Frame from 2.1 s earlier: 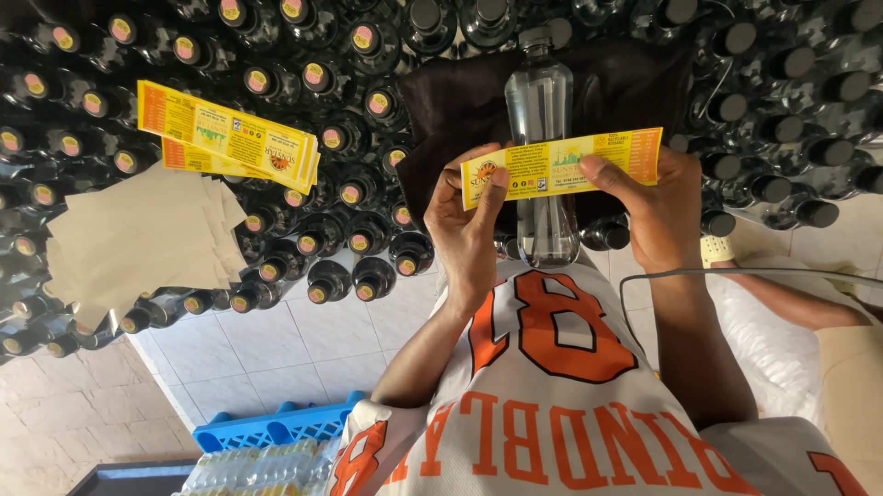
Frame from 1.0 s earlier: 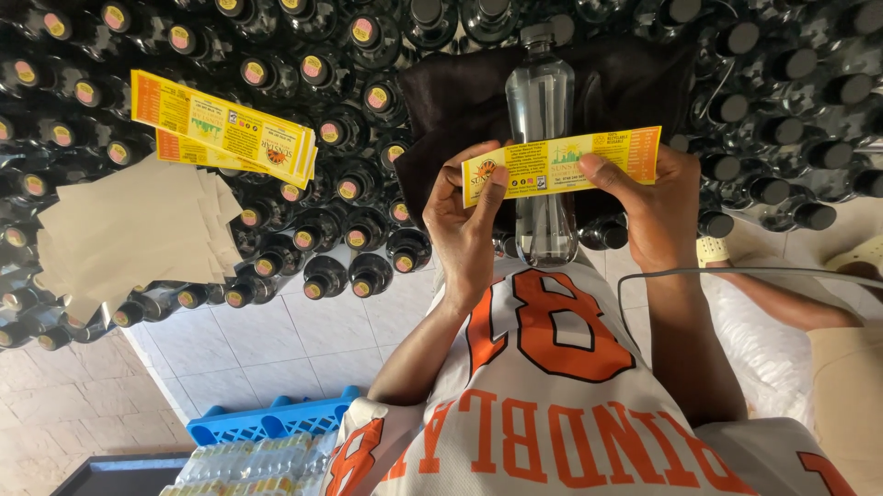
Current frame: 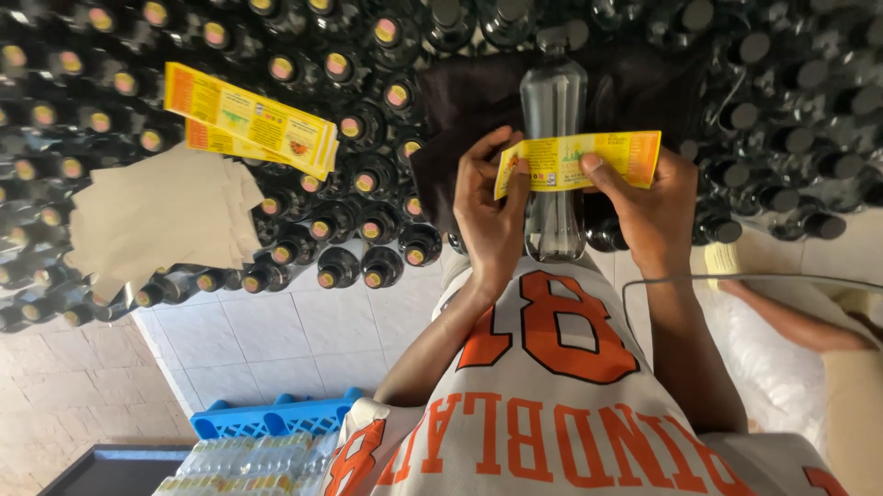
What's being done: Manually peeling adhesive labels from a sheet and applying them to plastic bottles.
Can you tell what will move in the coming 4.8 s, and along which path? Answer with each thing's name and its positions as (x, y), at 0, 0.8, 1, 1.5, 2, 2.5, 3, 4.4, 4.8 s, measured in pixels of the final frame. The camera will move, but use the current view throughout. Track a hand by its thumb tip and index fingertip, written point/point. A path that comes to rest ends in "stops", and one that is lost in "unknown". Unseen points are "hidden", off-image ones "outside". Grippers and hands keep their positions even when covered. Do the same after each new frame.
clear plastic bottle with black cap: (555, 143) (695, 143) (695, 150) (690, 222) (569, 258) (552, 272) (576, 193) (580, 206) (596, 197)
yellow adhesive label: (573, 163) (674, 227) (682, 237) (659, 280) (607, 307) (590, 317) (600, 233) (598, 251) (606, 240)
left hand: (522, 164)/(515, 178) (642, 251)/(600, 251) (629, 258)/(560, 199) (616, 291)/(621, 256) (533, 242)/(554, 216) (475, 279)/(524, 196) (594, 285)/(569, 176) (616, 269)/(537, 141) (640, 276)/(577, 156)
right hand: (575, 159)/(592, 161) (589, 284)/(622, 172) (581, 262)/(625, 174) (574, 241)/(632, 192) (564, 276)/(623, 259) (540, 307)/(594, 261) (543, 293)/(573, 222) (567, 285)/(618, 233) (584, 263)/(646, 215)

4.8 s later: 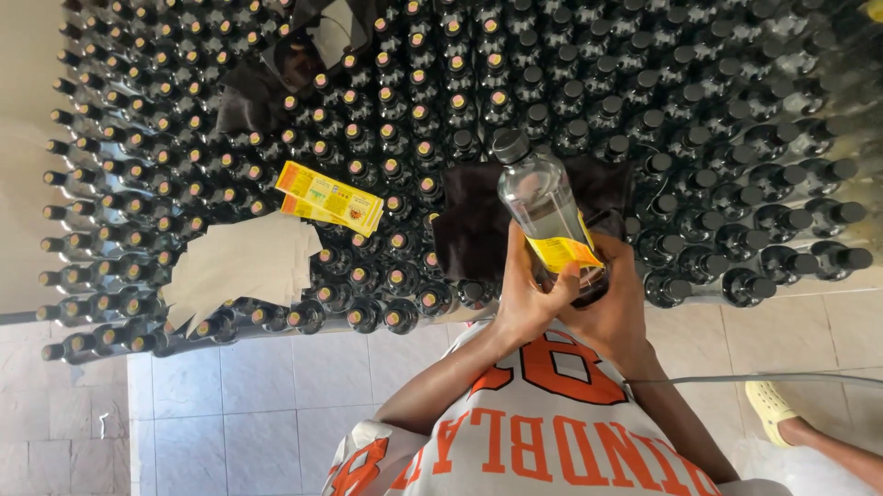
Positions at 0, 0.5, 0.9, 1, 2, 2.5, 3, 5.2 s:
clear plastic bottle with black cap: (550, 218) (542, 216) (541, 213) (541, 213) (664, 180) (844, 225) outside hidden
yellow adhesive label: (563, 251) (559, 241) (558, 237) (559, 236) (661, 219) (765, 233) outside hidden
left hand: (585, 266)/(537, 196) (580, 256)/(526, 190) (566, 233)/(524, 178) (563, 228)/(525, 176) (690, 267)/(659, 200) (763, 261)/(766, 200) (717, 214)/(694, 162) (573, 211)/(533, 182)
right hand: (552, 274)/(589, 235) (550, 266)/(595, 236) (555, 266)/(597, 236) (558, 265)/(599, 236) (633, 269)/(714, 197) outside outside unknown

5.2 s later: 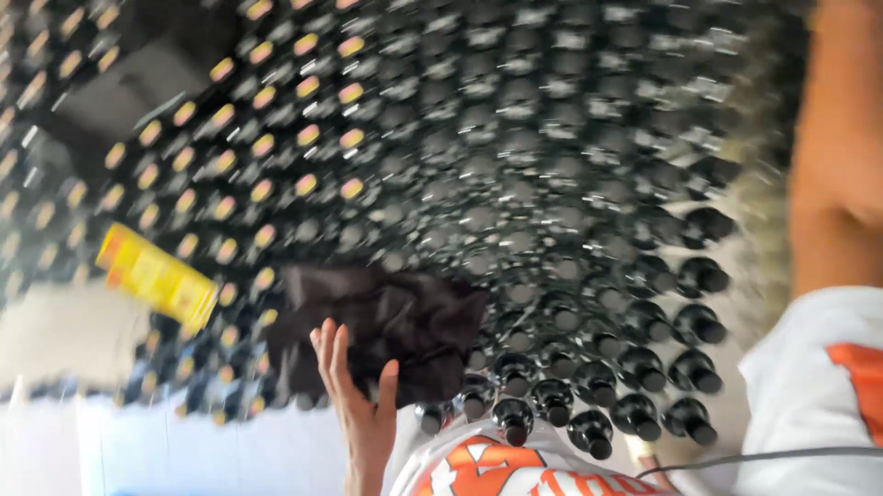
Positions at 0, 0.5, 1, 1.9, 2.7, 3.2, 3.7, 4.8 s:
clear plastic bottle with black cap: hidden hidden (617, 320) (350, 360) (344, 360) (356, 359) (356, 360) (255, 430)
left hand: (388, 366)/(342, 331) (344, 378)/(295, 341) (288, 403)/(252, 351) (192, 472)/(210, 411) (285, 442)/(286, 415) (286, 437)/(289, 411) (290, 435)/(294, 409) outside

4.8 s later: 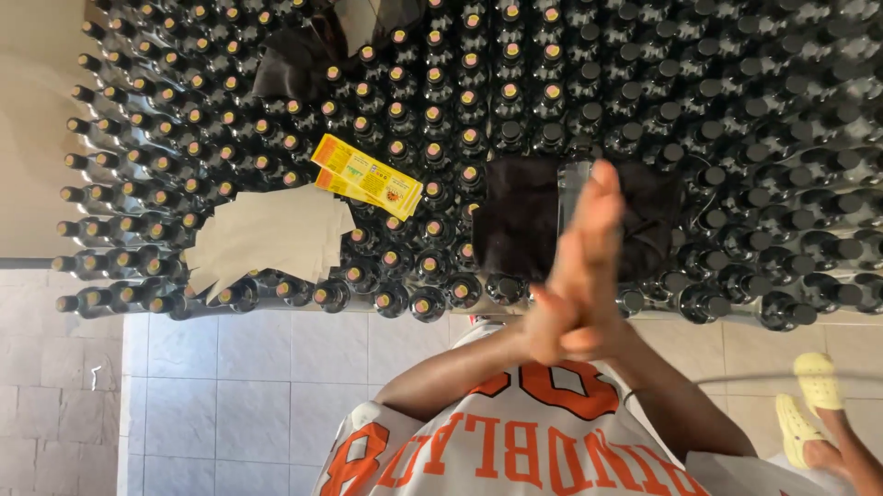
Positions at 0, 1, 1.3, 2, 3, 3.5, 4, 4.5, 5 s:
yellow adhesive label: (368, 175) (368, 175) (368, 175) (368, 175) (368, 175) (368, 175) (368, 175) (364, 175) (354, 187)
left hand: (594, 320)/(640, 229) (625, 327)/(655, 192) (652, 373)/(658, 248) (752, 419)/(793, 311) (538, 204)/(564, 179) (555, 215)/(548, 162) (595, 282)/(590, 215) (410, 220)/(400, 197) (382, 217)/(382, 207)
right hand: (589, 267)/(615, 206) (602, 399)/(610, 287) (661, 379)/(721, 246) (878, 374)/(877, 316) (620, 328)/(590, 248) (642, 225)/(603, 174) (629, 185)/(602, 137) (637, 223)/(620, 210) (626, 231)/(610, 218)

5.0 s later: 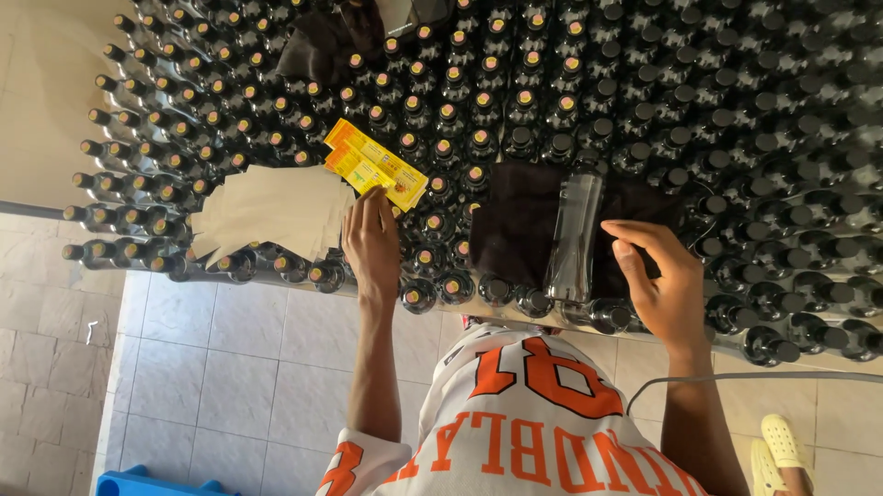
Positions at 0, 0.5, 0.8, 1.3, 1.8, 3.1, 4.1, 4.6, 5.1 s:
yellow adhesive label: (362, 168) (475, 187) (649, 238) (632, 259) (562, 242) (533, 225) (583, 253) (553, 225) (584, 257)
left hand: (385, 201)/(387, 193) (448, 216)/(451, 205) (565, 242)/(562, 223) (592, 253)/(593, 242) (534, 213)/(505, 177) (353, 209)/(372, 217) (480, 279)/(484, 251) (517, 235)/(514, 209) (536, 257)/(534, 250)
right hand: (620, 239)/(606, 226) (582, 253)/(585, 227) (564, 246)/(580, 210) (615, 250)/(620, 229) (647, 271)/(644, 252) (607, 247)/(609, 245) (621, 286)/(629, 271) (581, 320)/(561, 302) (599, 282)/(602, 283)

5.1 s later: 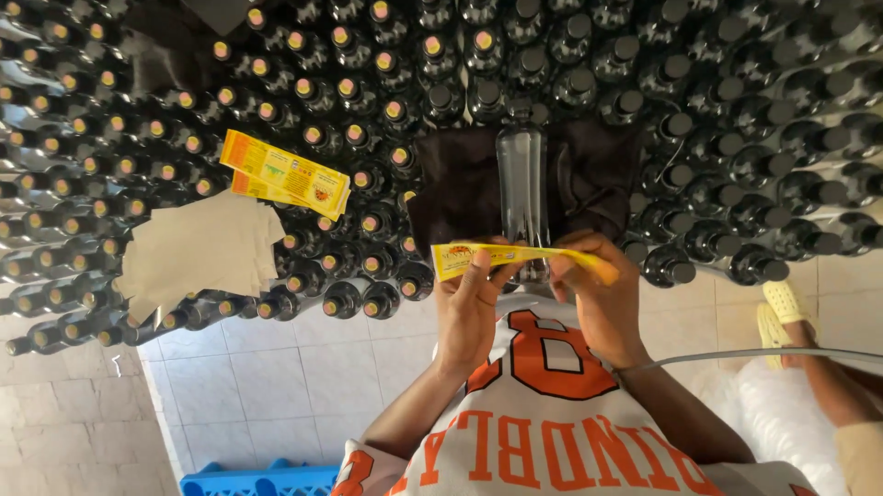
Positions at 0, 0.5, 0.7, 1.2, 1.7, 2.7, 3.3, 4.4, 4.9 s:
clear plastic bottle with black cap: (523, 190) (523, 190) (523, 190) (523, 190) (523, 190) (523, 190) (523, 190) (604, 162) (617, 161)
yellow adhesive label: (524, 256) (536, 223) (536, 206) (539, 199) (534, 195) (534, 194) (534, 195) (582, 228) (591, 217)
left hand: (480, 253)/(479, 241) (499, 218)/(489, 193) (500, 202)/(488, 176) (502, 201)/(491, 179) (499, 193)/(490, 173) (499, 192)/(490, 175) (500, 194)/(491, 179) (546, 238)/(532, 212) (541, 275)/(523, 261)
right hand: (555, 263)/(560, 259) (551, 218)/(562, 214) (545, 193)/(557, 197) (556, 192)/(568, 195) (550, 188)/(564, 190) (549, 188)/(562, 189) (549, 189)/(563, 191) (545, 287)/(572, 194) (539, 259)/(575, 195)

